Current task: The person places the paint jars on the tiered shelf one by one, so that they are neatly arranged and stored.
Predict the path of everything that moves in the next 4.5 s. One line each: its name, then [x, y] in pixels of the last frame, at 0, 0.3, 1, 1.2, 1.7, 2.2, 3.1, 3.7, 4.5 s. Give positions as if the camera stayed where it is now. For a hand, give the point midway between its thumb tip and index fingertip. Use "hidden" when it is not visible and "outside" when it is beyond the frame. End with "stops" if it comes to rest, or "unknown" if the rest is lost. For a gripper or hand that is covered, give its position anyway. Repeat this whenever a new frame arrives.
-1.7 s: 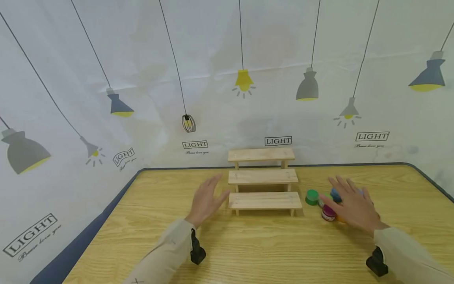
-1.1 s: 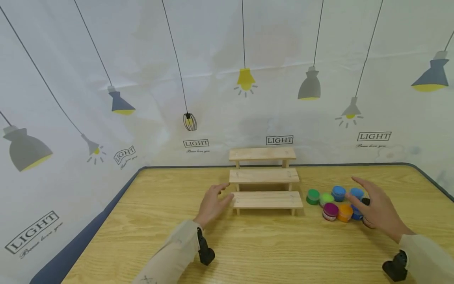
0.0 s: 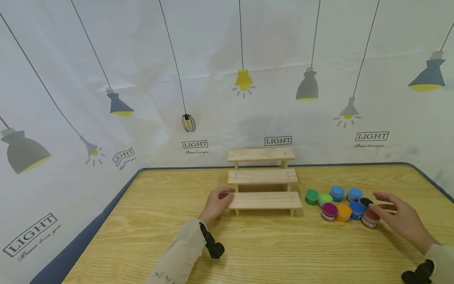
brown-lidded paint jar: [370, 219] [370, 219] [370, 217] [370, 218] [371, 217] [371, 218] [374, 214] [357, 198] [293, 180]
right hand: [364, 196] [363, 200] [361, 208] [360, 210] [359, 211] [359, 213] [363, 209] [348, 193] [288, 177]

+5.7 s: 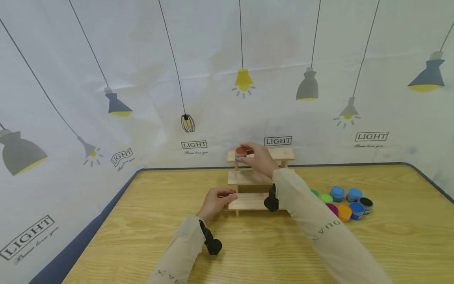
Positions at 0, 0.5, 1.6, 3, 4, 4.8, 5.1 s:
right hand: [239, 151] [236, 148] [237, 150] [252, 148] [295, 174] [330, 191] [344, 191]

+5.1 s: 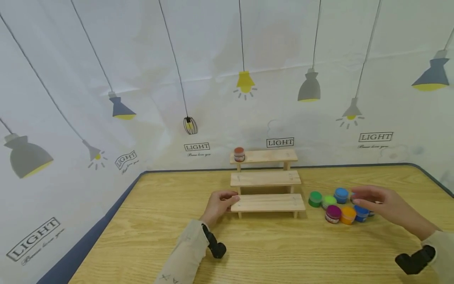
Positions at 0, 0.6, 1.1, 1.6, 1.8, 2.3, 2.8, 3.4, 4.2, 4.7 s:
black paint jar: [370, 206] [370, 206] [370, 206] [370, 206] [370, 206] [370, 206] [370, 206] [373, 209] [376, 213] [379, 205]
right hand: [348, 193] [363, 195] [362, 198] [360, 200] [359, 199] [359, 201] [359, 202] [362, 204] [363, 208] [368, 200]

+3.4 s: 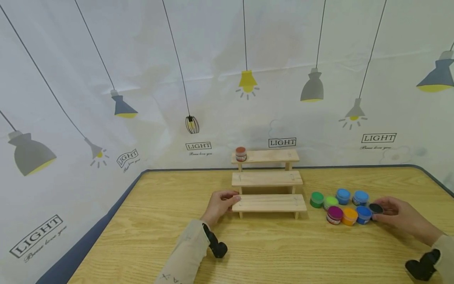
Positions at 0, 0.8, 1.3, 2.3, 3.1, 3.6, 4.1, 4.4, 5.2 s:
black paint jar: [375, 211] [378, 214] [382, 207] [345, 190] [299, 178] [276, 165] [263, 156] [260, 153] [259, 153]
right hand: [364, 206] [365, 209] [371, 201] [339, 184] [293, 174] [272, 162] [261, 154] [257, 151] [257, 152]

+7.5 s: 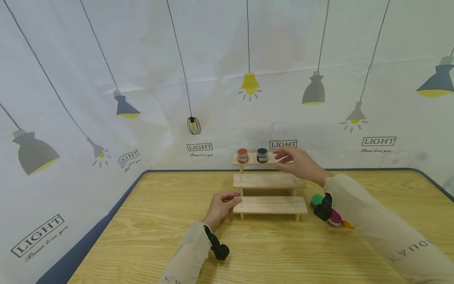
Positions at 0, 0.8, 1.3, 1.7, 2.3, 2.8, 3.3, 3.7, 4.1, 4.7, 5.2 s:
right hand: [272, 158] [303, 170] [334, 185] [345, 194] [352, 203] [356, 205] [355, 209] [353, 212] [353, 213] [353, 211] [357, 204]

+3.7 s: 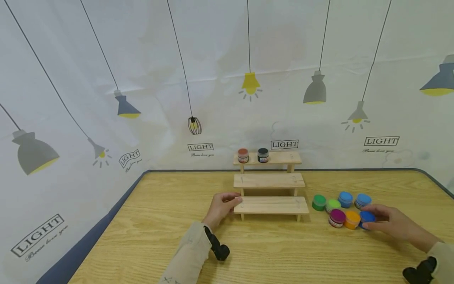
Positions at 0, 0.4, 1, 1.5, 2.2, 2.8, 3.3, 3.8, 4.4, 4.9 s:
dark blue paint jar: [367, 219] [367, 219] [367, 218] [370, 212] [363, 199] [334, 187] [308, 173] [291, 160] [284, 156] [283, 156]
right hand: [355, 213] [355, 214] [355, 212] [359, 205] [353, 191] [327, 180] [301, 168] [285, 156] [279, 153] [279, 153]

